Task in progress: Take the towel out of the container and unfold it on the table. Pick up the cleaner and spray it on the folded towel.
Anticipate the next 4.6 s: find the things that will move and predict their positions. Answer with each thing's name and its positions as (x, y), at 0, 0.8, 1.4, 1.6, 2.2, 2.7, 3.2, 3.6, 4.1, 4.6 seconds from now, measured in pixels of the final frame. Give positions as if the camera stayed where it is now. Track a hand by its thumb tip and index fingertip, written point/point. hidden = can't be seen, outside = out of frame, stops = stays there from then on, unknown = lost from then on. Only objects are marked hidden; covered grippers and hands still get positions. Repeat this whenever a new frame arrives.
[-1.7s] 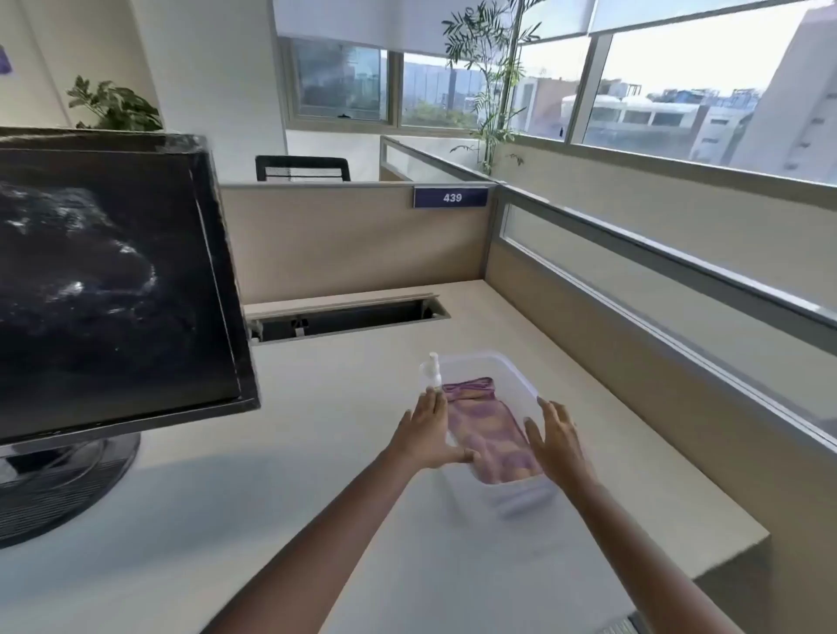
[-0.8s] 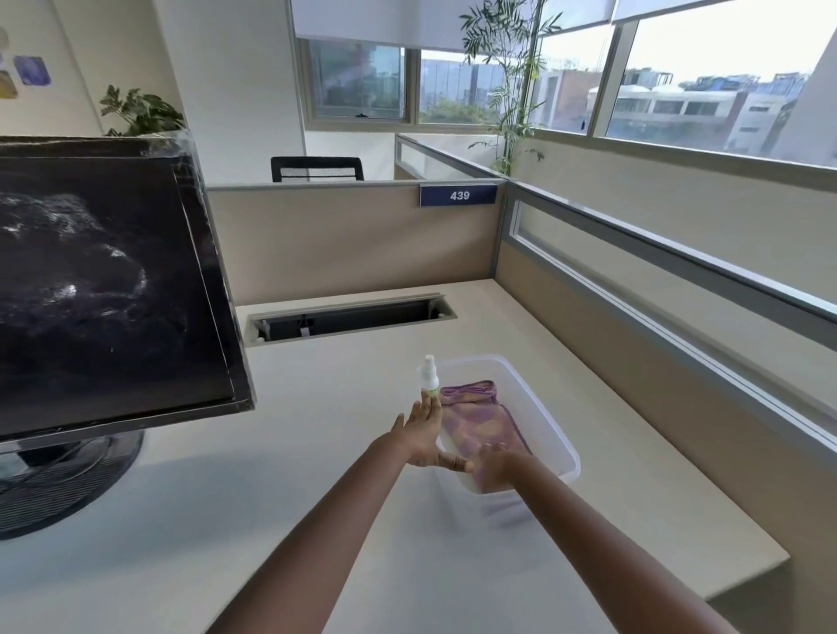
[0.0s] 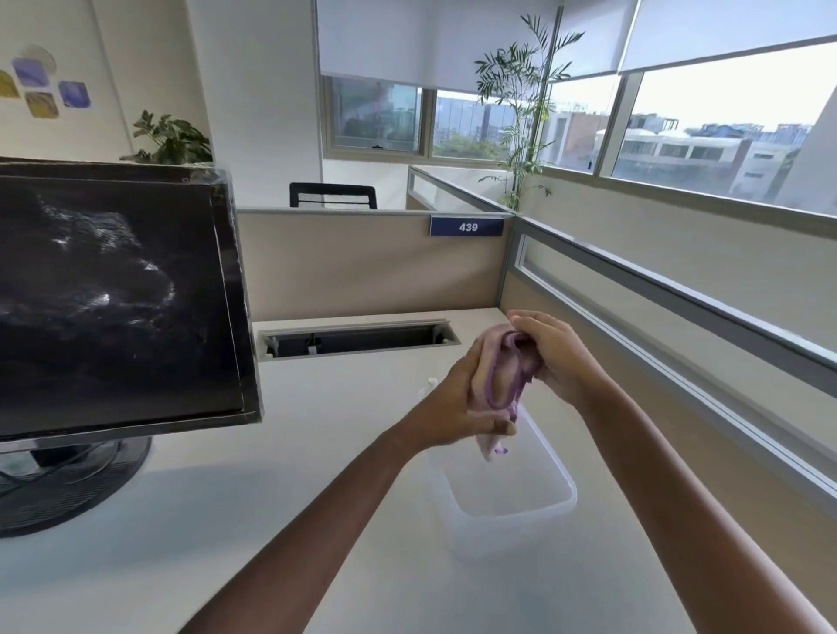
purple and beige patterned towel: (501, 382) (305, 404) (319, 406) (309, 392) (352, 463) (334, 473) (346, 477) stops
small white spray bottle with green label: (422, 404) (422, 404) (422, 404) (422, 404) (422, 404) (422, 404) (422, 404) (422, 404) (422, 404) (448, 446)
left hand: (518, 424)/(513, 331) (279, 301)/(285, 309) (314, 361)/(317, 337) (283, 326)/(300, 320) (254, 450)/(252, 452) (277, 464)/(258, 432) (304, 493)/(291, 452) (330, 482)/(314, 447) (331, 476)/(318, 445) (355, 473)/(347, 445)
right hand: (512, 322)/(499, 317) (351, 328)/(332, 326) (312, 341)/(288, 322) (321, 329)/(317, 303) (359, 436)/(370, 430) (350, 451)/(360, 417) (354, 491)/(368, 454) (413, 388)/(412, 372) (459, 406)/(475, 388) (465, 472)/(463, 451)

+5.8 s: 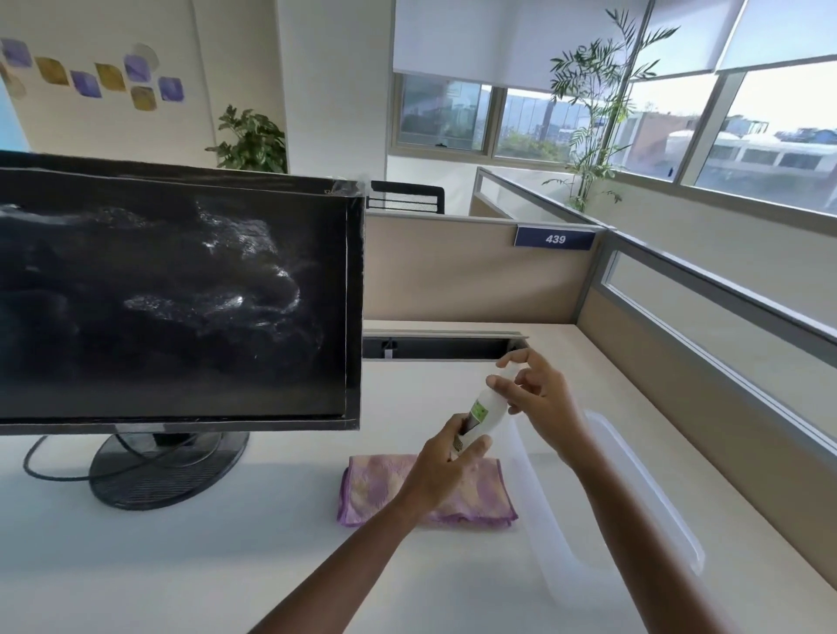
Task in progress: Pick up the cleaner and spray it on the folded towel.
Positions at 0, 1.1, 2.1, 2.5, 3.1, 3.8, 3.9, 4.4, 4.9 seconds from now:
purple and beige patterned towel: (416, 486) (416, 486) (416, 486) (439, 482) (431, 486) (426, 489) (431, 488) (432, 484) (425, 485)
small white spray bottle with green label: (481, 413) (428, 455) (427, 475) (403, 489) (431, 487) (425, 503) (438, 498) (491, 501) (466, 464)
left hand: (486, 435)/(484, 427) (440, 471)/(431, 473) (442, 513)/(444, 520) (348, 491)/(350, 473) (347, 484)/(351, 479) (354, 495)/(351, 484) (353, 495)/(351, 484) (375, 485)/(369, 473) (370, 494)/(366, 479)
right hand: (488, 374)/(497, 367) (459, 422)/(451, 415) (424, 482)/(435, 424) (411, 497)/(395, 451) (440, 495)/(427, 448) (440, 509)/(422, 463) (449, 507)/(435, 456) (500, 510)/(493, 458) (474, 473)/(466, 426)

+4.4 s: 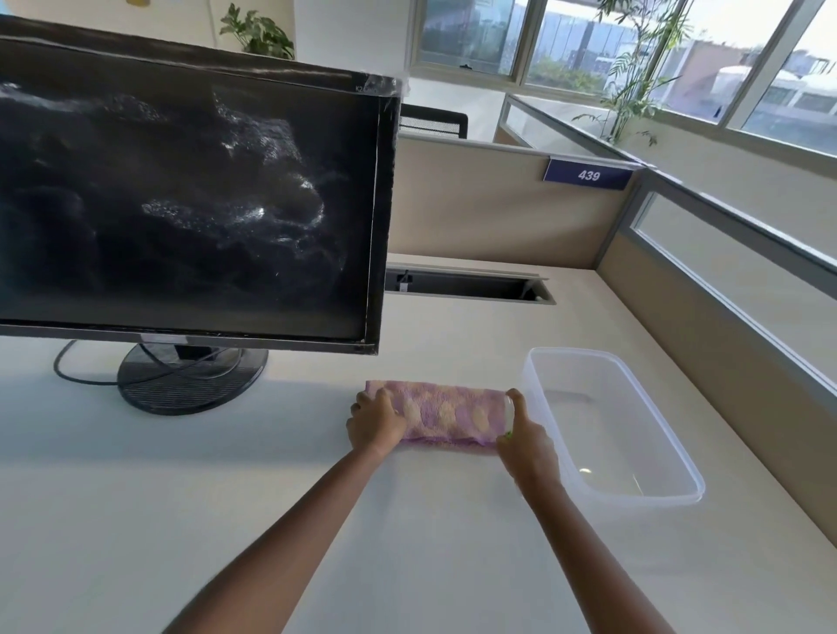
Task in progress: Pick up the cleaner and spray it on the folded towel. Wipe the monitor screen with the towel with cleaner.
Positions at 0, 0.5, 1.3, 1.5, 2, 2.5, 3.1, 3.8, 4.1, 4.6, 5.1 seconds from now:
purple and beige patterned towel: (443, 413) (436, 414) (435, 416) (435, 417) (440, 419) (450, 428) (367, 408) (99, 432) outside outside outside
small white spray bottle with green label: (509, 427) (488, 392) (507, 412) (504, 425) (509, 436) (513, 446) (490, 458) (450, 479) (450, 479) hidden hidden
left hand: (393, 408)/(387, 397) (388, 415)/(383, 401) (384, 421)/(363, 407) (378, 423)/(354, 415) (382, 423)/(369, 432) (396, 415)/(385, 420) (350, 344)/(350, 336) (148, 316)/(164, 303) (63, 314)/(76, 296) outside outside
right hand: (513, 438)/(509, 390) (490, 403)/(486, 359) (487, 409)/(506, 389) (479, 419)/(500, 408) (481, 432)/(504, 422) (490, 472)/(523, 434) (474, 395)/(482, 365) (174, 320)/(176, 318) (74, 357)/(62, 311) (22, 268)/(9, 187) (1, 91)/outside

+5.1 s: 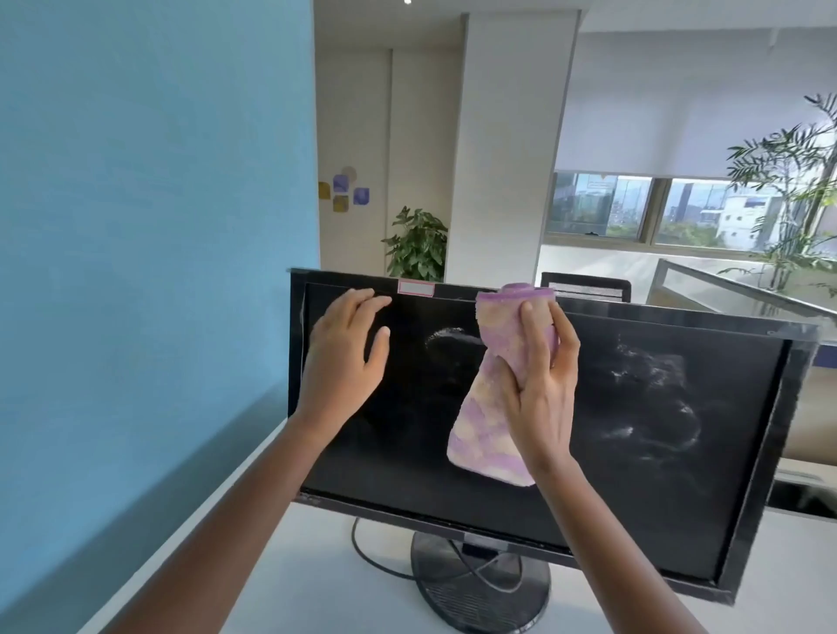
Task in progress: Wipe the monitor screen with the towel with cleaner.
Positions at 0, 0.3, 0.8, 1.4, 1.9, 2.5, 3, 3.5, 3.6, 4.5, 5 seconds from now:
purple and beige patterned towel: (498, 390) (458, 360) (345, 359) (412, 373) (365, 431) (358, 422) (378, 452) (390, 465) (408, 479) (495, 413) (396, 402)
left hand: (381, 329)/(382, 299) (336, 286)/(328, 261) (308, 277)/(322, 266) (299, 275)/(325, 269) (295, 280)/(323, 272) (275, 330)/(298, 303) (296, 345)/(303, 312) (341, 318)/(333, 276) (337, 316)/(329, 273) (356, 299)/(342, 267) (361, 298)/(341, 275)
right hand: (499, 349)/(529, 300) (463, 312)/(486, 270) (325, 315)/(336, 269) (423, 321)/(464, 291) (343, 413)/(325, 370) (332, 398)/(326, 353) (368, 423)/(340, 386) (369, 447)/(345, 414) (387, 460)/(357, 430) (497, 367)/(515, 331) (374, 367)/(376, 327)

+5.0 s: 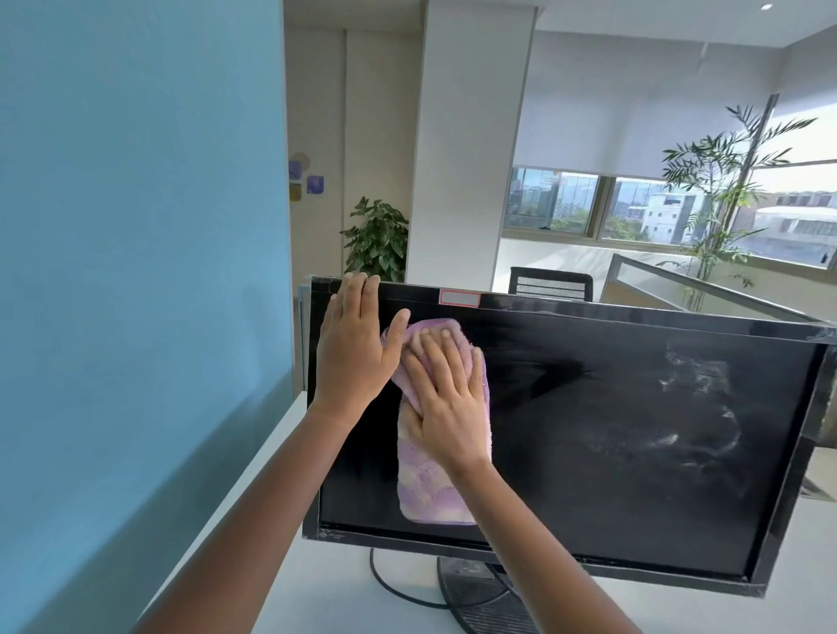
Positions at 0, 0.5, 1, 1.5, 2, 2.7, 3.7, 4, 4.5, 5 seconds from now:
purple and beige patterned towel: (438, 425) (624, 427) (548, 435) (746, 449) (598, 479) (593, 492) (551, 471) (670, 438) (643, 547) (562, 450)
left hand: (400, 310)/(371, 283) (448, 318)/(423, 278) (540, 333)/(516, 285) (616, 344)/(587, 300) (620, 342)/(585, 300) (618, 340)/(583, 299) (609, 337)/(574, 301) (610, 338)/(575, 300) (610, 341)/(579, 304) (562, 330)/(535, 300)
right hand: (409, 386)/(410, 341) (628, 381)/(650, 341) (510, 400)/(511, 350) (742, 399)/(771, 357) (553, 446)/(551, 394) (565, 453)/(590, 404) (517, 417)/(527, 369) (640, 391)/(657, 342) (699, 522)/(767, 537) (590, 397)/(649, 383)

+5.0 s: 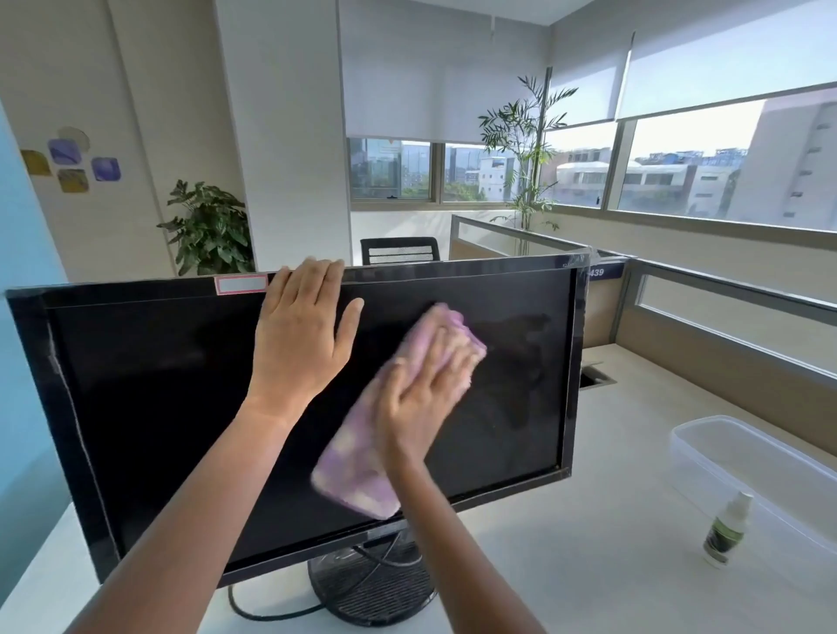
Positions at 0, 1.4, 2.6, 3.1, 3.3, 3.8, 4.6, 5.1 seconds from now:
purple and beige patterned towel: (386, 416) (335, 488) (279, 613) (248, 629) (359, 600) (345, 586) (559, 550) (563, 360)
left hand: (354, 298)/(330, 270) (217, 389)/(174, 342) (76, 516)/(94, 480) (69, 525)/(92, 489) (72, 528)/(88, 491) (182, 577)/(172, 531) (400, 552)/(402, 526) (471, 358)/(472, 318)
right hand: (403, 357)/(452, 330) (306, 464)/(308, 419) (260, 622)/(268, 559) (220, 625)/(191, 589) (360, 568)/(346, 537) (297, 613)/(279, 573) (570, 512)/(544, 471) (573, 328)/(580, 293)

